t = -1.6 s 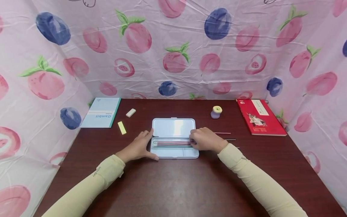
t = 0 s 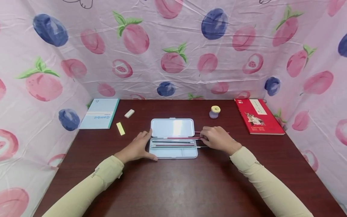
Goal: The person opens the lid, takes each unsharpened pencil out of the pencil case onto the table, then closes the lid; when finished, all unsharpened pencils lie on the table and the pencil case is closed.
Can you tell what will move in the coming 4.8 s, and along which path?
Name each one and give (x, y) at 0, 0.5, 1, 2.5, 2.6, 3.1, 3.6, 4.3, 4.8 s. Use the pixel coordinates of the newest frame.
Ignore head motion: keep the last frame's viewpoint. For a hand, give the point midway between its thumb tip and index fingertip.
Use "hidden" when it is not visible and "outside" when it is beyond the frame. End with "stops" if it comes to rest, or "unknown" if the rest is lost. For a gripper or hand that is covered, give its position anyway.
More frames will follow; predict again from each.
red pencil: (185, 138) (194, 138) (202, 137) (215, 130) (214, 129) stops
right hand: (205, 140) (211, 139) (219, 139) (236, 134) (234, 133) (229, 130) (228, 130) (219, 129) (203, 138)

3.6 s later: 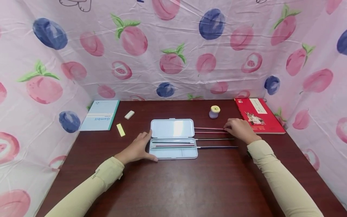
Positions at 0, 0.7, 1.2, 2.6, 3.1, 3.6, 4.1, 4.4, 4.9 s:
right hand: (228, 130) (219, 129) (202, 138) (195, 144) (195, 144) (195, 144) (196, 144) (195, 143) (199, 141)

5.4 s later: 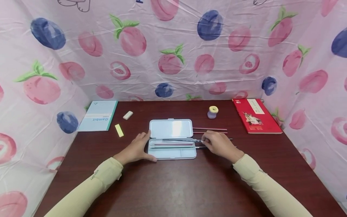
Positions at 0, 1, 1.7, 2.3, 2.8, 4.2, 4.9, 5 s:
dark blue pencil: (183, 140) (200, 144) (212, 147) (217, 149) stops
right hand: (206, 143) (223, 148) (233, 151) (238, 153) (240, 153) (213, 141) (192, 141) (192, 141)

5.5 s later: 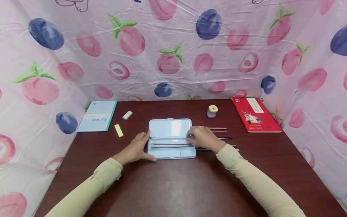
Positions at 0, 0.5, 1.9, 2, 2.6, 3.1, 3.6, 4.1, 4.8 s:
pink pencil: (171, 144) (171, 144) (171, 144) (171, 144) (174, 140) (189, 144) (203, 150) (215, 153) (217, 156)
right hand: (190, 140) (189, 144) (189, 145) (189, 145) (192, 142) (208, 146) (222, 152) (233, 155) (237, 157)

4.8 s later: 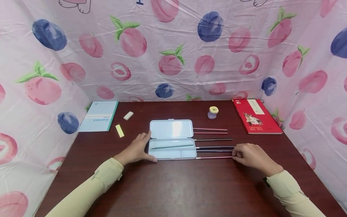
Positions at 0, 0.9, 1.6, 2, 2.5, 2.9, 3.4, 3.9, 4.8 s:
right hand: (237, 159) (237, 158) (217, 149) (199, 145) (193, 146) stops

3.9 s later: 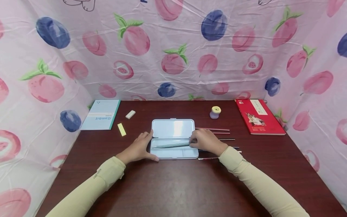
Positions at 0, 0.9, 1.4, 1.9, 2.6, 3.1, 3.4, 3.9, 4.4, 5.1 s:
green pencil: (174, 145) (174, 145) (178, 142) (194, 136) (208, 129) (215, 124) (213, 124) stops
right hand: (194, 145) (194, 145) (199, 143) (214, 139) (228, 133) (235, 130) (232, 128) (228, 127) (226, 127) (215, 126)

